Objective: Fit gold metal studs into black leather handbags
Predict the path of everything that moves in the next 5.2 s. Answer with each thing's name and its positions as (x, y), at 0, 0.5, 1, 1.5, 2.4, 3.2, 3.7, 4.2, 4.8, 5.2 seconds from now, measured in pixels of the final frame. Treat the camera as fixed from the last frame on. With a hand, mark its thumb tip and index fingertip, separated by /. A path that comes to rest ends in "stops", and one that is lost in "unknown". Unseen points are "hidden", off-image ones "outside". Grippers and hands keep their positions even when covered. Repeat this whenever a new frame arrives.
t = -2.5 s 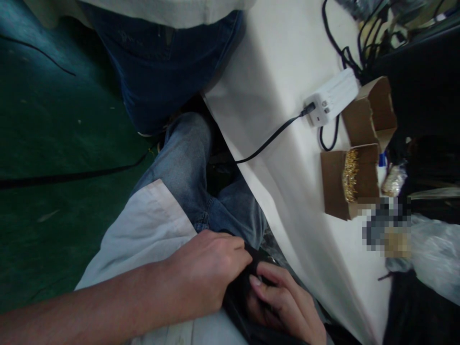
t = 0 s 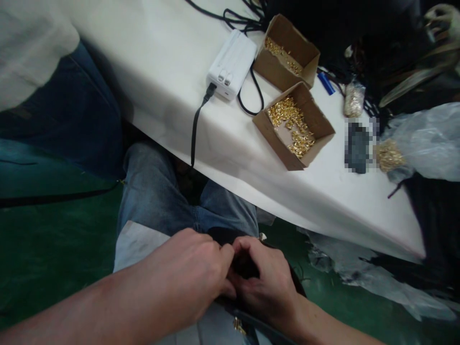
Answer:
black leather handbag with gold clasp: (259, 292) (256, 294) (253, 295) (256, 296) (250, 292) (253, 276) (257, 276) (258, 277) stops
left hand: (227, 280)/(223, 270) (220, 275)/(215, 268) (218, 272)/(214, 265) (216, 256)/(216, 251) (209, 260)/(218, 265) (205, 266)/(215, 263) (207, 265)/(221, 257) (214, 267)/(222, 261) (209, 267)/(220, 259) (200, 266)/(215, 261)
right hand: (232, 262)/(231, 257) (223, 253)/(225, 268) (220, 259)/(223, 268) (224, 254)/(225, 266) (228, 263)/(224, 276) (233, 277)/(223, 289) (229, 263)/(216, 261) (229, 260)/(216, 262) (227, 251)/(217, 259) (224, 254)/(216, 261)

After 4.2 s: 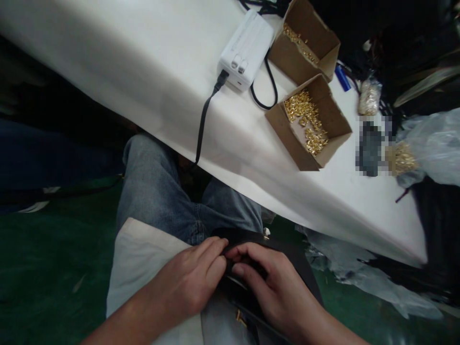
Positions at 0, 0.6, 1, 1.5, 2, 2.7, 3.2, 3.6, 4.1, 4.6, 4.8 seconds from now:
left hand: (220, 270)/(226, 263) (215, 271)/(225, 261) (204, 268)/(219, 263) (204, 268)/(214, 263) (199, 275)/(213, 273) (200, 285)/(217, 273) (209, 278)/(218, 275) (206, 284)/(217, 277) (207, 281)/(215, 275) (212, 279)/(216, 284) (215, 280)/(219, 284)
right hand: (234, 263)/(221, 264) (232, 253)/(221, 261) (229, 255)/(220, 263) (228, 259)/(217, 263) (226, 264)/(218, 274) (224, 265)/(213, 269) (226, 263)/(217, 275) (235, 274)/(235, 292) (226, 265)/(218, 275) (236, 273)/(225, 279) (238, 270)/(229, 276)

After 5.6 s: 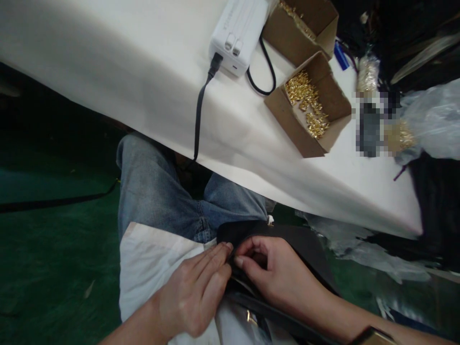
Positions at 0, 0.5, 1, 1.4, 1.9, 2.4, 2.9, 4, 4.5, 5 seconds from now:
black leather handbag with gold clasp: (279, 278) (282, 277) (285, 282) (284, 290) (282, 287) (284, 286) (275, 272) (278, 275) (277, 276) (281, 273)
left hand: (220, 285)/(232, 269) (222, 285)/(235, 272) (231, 281)/(234, 280) (234, 281)/(235, 281) (232, 284)/(233, 282) (236, 284)/(236, 283) (233, 288)/(238, 278) (224, 283)/(236, 274) (231, 275)/(234, 275) (231, 276)/(237, 275)
right hand: (237, 258)/(233, 264) (238, 261)/(229, 267) (243, 267)/(231, 270) (244, 271)/(254, 282) (244, 275)/(253, 279) (237, 273)/(243, 274) (235, 269)/(245, 273) unknown

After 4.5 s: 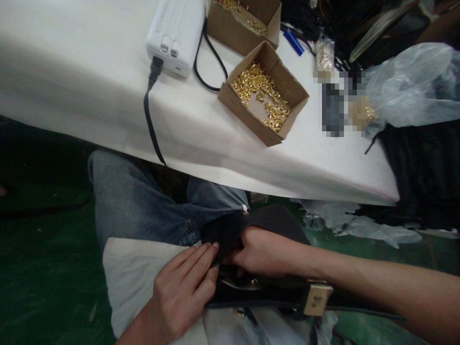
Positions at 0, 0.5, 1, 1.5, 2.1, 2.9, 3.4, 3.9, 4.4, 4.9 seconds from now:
black leather handbag with gold clasp: (257, 264) (258, 260) (271, 270) (269, 272) (264, 270) (260, 276) (260, 283) (260, 271) (253, 264) (257, 265)
left hand: (210, 272)/(216, 271) (209, 273)/(218, 270) (210, 248)/(222, 258) (203, 247)/(217, 245) (207, 251)/(220, 243) (207, 257)/(213, 261) (219, 222)/(228, 226) (270, 222)/(256, 228) (273, 238)/(277, 224) (235, 222)/(248, 206)

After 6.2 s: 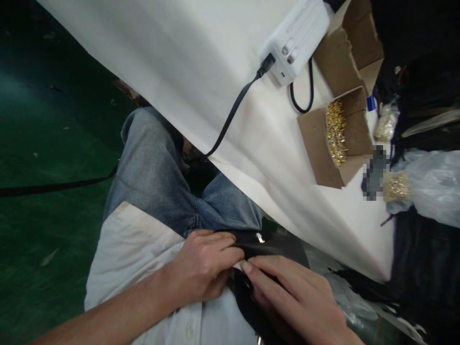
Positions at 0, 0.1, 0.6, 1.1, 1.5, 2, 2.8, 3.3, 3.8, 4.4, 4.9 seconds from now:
black leather handbag with gold clasp: (266, 286) (262, 281) (266, 280) (268, 292) (252, 299) (261, 297) (253, 297) (256, 297) (256, 298) (259, 300) (261, 299)
left hand: (230, 260)/(244, 260) (231, 261)/(243, 260) (235, 264)/(250, 264) (231, 261)/(253, 258) (214, 240)/(232, 245) (224, 248)/(234, 259) (210, 255)/(223, 260) (213, 263)/(226, 265) (217, 269)/(225, 271) (224, 274)/(228, 273) (221, 263)/(235, 270)
right hand: (262, 278)/(246, 271) (265, 286)/(248, 276) (254, 270)/(250, 275) (266, 276)/(251, 273) (241, 259)/(235, 235) (246, 269)/(239, 273) (234, 278)/(232, 270) (232, 280)/(231, 274) (239, 280)/(240, 288) (239, 273)/(236, 282) (253, 276)/(237, 275)

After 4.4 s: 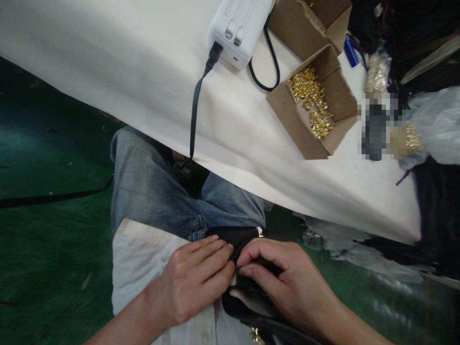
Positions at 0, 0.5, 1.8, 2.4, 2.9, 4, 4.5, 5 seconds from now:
black leather handbag with gold clasp: (264, 287) (265, 285) (272, 294) (271, 292) (264, 279) (225, 249) (226, 234) (235, 248)
left hand: (227, 268)/(233, 267) (223, 258)/(238, 263) (227, 252)/(242, 256) (243, 257)/(240, 270) (231, 272)/(241, 265) (225, 258)/(222, 251) unknown
right hand: (242, 265)/(240, 274) (254, 266)/(237, 267) (258, 264)/(245, 262) (249, 271)/(236, 264) (259, 286)/(239, 270) (219, 245)/(224, 239) (224, 236)/(226, 242) (238, 233)/(221, 238)

